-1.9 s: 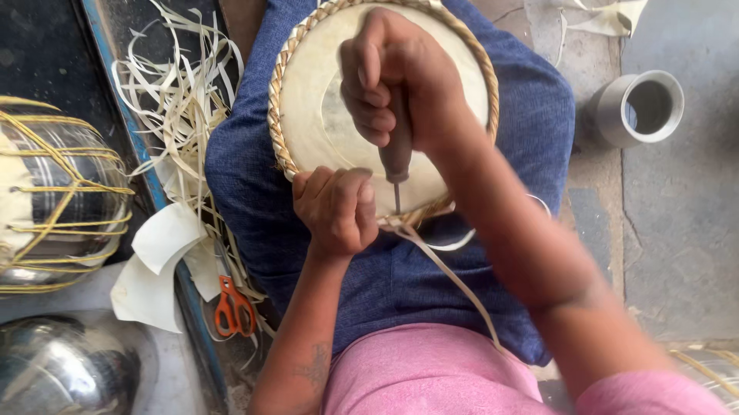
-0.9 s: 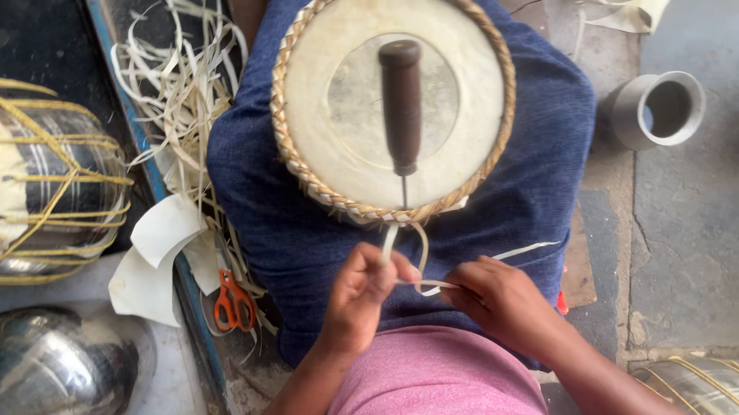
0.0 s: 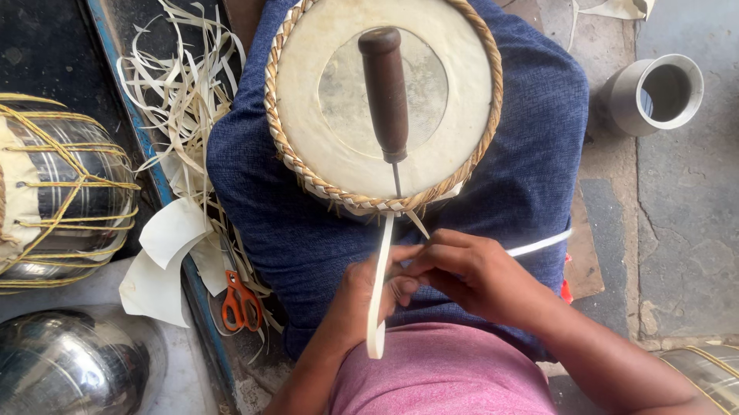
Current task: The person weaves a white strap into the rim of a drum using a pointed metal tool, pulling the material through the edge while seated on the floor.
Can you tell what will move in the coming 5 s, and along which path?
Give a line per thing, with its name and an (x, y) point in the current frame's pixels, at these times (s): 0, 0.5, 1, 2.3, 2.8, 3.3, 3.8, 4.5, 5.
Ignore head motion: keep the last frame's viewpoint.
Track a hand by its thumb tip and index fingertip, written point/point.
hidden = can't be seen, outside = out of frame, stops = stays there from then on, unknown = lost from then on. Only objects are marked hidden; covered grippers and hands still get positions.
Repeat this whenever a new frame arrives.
wooden-handled metal awl: (388, 111) (388, 111) (377, 121) (391, 133) (395, 132) (369, 91) hidden hidden (604, 226)
drum with braided rim: (383, 92) (383, 92) (383, 92) (383, 92) (383, 92) (383, 92) (385, 110) (395, 92) (386, 93)
white lacing strap: (375, 323) (367, 297) (385, 298) (366, 288) (374, 283) (391, 275) (388, 247) (409, 146) (464, 181)
left hand: (420, 284)/(420, 249) (387, 241)/(388, 234) (387, 235)/(388, 232) (389, 229)/(372, 221) (389, 219)/(372, 219) (396, 207)/(382, 189) (390, 215)/(389, 209) (404, 210)/(385, 194) (392, 209)/(389, 190)
right hand: (422, 281)/(413, 268) (459, 199)/(462, 186) (349, 88)/(323, 71) (368, 81)/(353, 84) (370, 79)/(366, 69) (356, 103)/(394, 25) (542, 28)/outside (560, 134)/(562, 118) (424, 179)/(421, 168)

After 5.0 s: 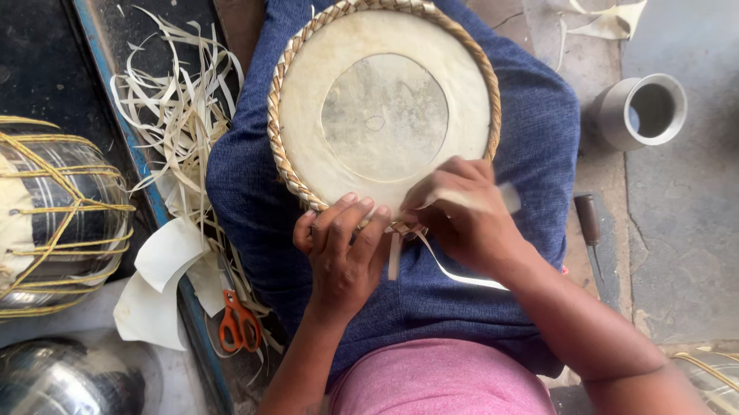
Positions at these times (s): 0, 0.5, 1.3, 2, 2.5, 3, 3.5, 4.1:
wooden-handled metal awl: (592, 242) (592, 242) (592, 242) (612, 237) (699, 187) (702, 105) (585, 153) (457, 164)
drum with braided rim: (383, 116) (387, 124) (387, 122) (379, 121) (380, 115) (385, 113) (382, 121) (404, 128)
white lacing strap: (462, 199) (373, 137) outside stops
white lacing strap: (462, 278) (462, 278) (523, 295) (482, 286) stops
left hand: (391, 227)/(388, 210) (401, 237)/(389, 223) (407, 240)/(398, 233) (405, 248)/(394, 234) (403, 244)/(394, 229) (409, 237)/(391, 221) (405, 199)/(392, 193) (404, 195)/(399, 187)
right hand: (422, 197)/(419, 187) (446, 233)/(421, 171) (436, 272)/(436, 259) (597, 194)/(600, 190) (676, 192)/(708, 180) (673, 115)/(706, 96) (508, 176)/(526, 122) (468, 192)/(469, 147)

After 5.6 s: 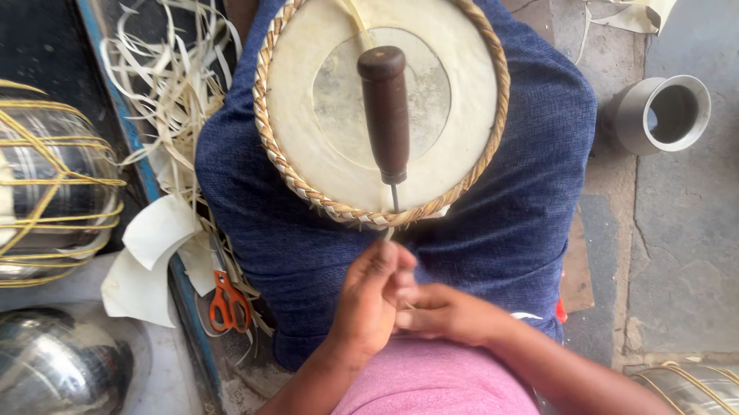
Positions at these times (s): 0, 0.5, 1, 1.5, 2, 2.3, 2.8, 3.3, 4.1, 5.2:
wooden-handled metal awl: (388, 129) (388, 129) (388, 129) (388, 129) (388, 129) (390, 140) (378, 155) (374, 142) stops
white lacing strap: (402, 294) (420, 286) (386, 315) (394, 278) (338, 270) (336, 264) (355, 254) (361, 252) (351, 260) (361, 269)
left hand: (388, 254)/(401, 263) (388, 239)/(378, 259) (383, 282)/(396, 279) (417, 287)/(423, 279) (427, 266)/(430, 257) (404, 242)/(399, 233) (379, 230)/(375, 227) (377, 222)/(373, 220) (380, 225)/(375, 225) (381, 228)/(378, 224)
right hand: (409, 314)/(405, 324) (477, 295)/(477, 294) (463, 272)/(459, 266) (442, 289)/(438, 280) (439, 314)/(429, 302) (387, 143)/(399, 69) (366, 71)/(344, 67) (363, 50)/(339, 41) (365, 52)/(339, 46) (369, 55)/(343, 48)

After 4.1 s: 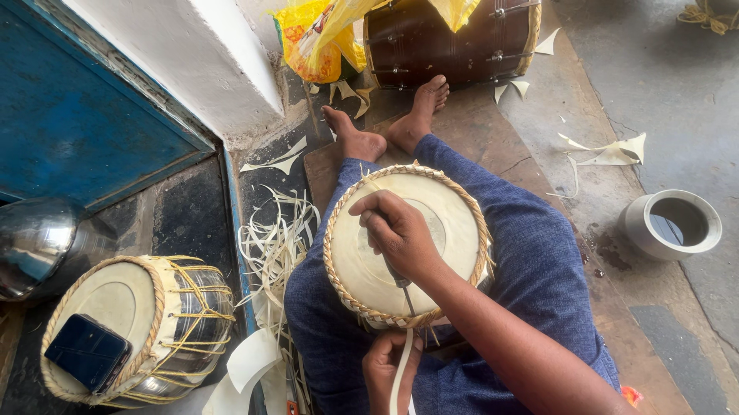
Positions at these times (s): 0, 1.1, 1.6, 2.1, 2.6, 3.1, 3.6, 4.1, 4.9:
wooden-handled metal awl: (397, 270) (399, 273) (395, 268) (397, 269) (400, 271) (401, 271) (402, 270) (400, 269) (372, 242)
white lacing strap: (400, 378) (407, 384) (402, 389) (407, 391) (409, 390) (416, 390) (412, 394) (403, 392) (413, 377)
left hand: (419, 341)/(415, 340) (418, 342)/(415, 338) (414, 340)/(411, 337) (413, 337)/(408, 335) (409, 335)/(404, 329) (411, 338)/(406, 332) (414, 348)/(414, 336) (412, 341)/(411, 332) (410, 329)/(385, 318)
right hand: (367, 215)/(354, 215) (369, 216)/(356, 215) (366, 212)/(356, 211) (366, 213)/(356, 212) (367, 213)/(357, 212) (367, 214)/(356, 211) (369, 213)/(359, 212) (371, 212)/(360, 212) (368, 245)/(377, 208)

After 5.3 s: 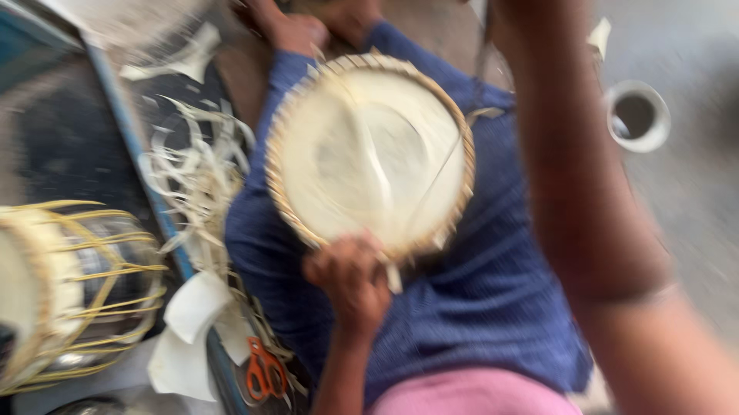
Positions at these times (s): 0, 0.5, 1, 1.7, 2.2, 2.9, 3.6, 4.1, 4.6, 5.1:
wooden-handled metal awl: (484, 52) (595, 225) (614, 194) (614, 194) (612, 213) (596, 222) (445, 195) (559, 279) (552, 317) (539, 307)
drum with braided rim: (369, 159) (366, 162) (375, 156) (369, 156) (375, 164) (370, 175) (366, 177) (362, 174) (362, 170) (357, 168)
white lacing strap: (445, 167) (429, 150) (372, 253) (447, 300) (382, 146) stops
left hand: (387, 255)/(379, 252) (381, 254)/(381, 251) (395, 260)/(388, 243) (418, 260)/(391, 259) (417, 271)/(419, 255) (428, 279)/(412, 244) (410, 268)/(405, 251) (423, 258)/(413, 255) stops
right hand: outside (588, 196)/(594, 176) (416, 221)/(423, 214) (405, 231)/(410, 226) (603, 176)/(623, 181) (625, 162)/(617, 159) (367, 212)/(374, 160) (570, 292)/(527, 253) (541, 353)/(511, 292) (530, 342)/(507, 288)

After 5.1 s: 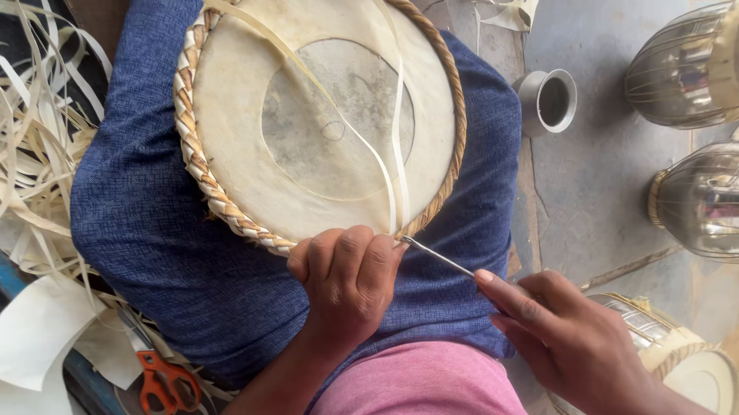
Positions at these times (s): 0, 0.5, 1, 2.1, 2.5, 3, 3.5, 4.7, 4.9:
wooden-handled metal awl: (483, 282) (477, 296) (470, 282) (485, 277) (482, 285) (467, 292) (512, 292) (528, 275) (534, 270)
drum with braided rim: (323, 121) (327, 121) (321, 116) (328, 119) (328, 118) (329, 107) (337, 130) stops
left hand: (404, 244)/(391, 243) (403, 249)/(391, 244) (403, 244)/(387, 240) (405, 247)/(388, 243) (405, 246)/(391, 246) (402, 242)/(395, 242) (402, 267)/(402, 253) stops
right hand: (500, 327)/(485, 277) (490, 330)/(478, 281) (482, 327)/(471, 277) (495, 313)/(468, 262) (494, 318)/(464, 268) (482, 327)/(469, 283) (540, 340)/(520, 279) (571, 316)/(525, 258) (577, 293)/(526, 248)

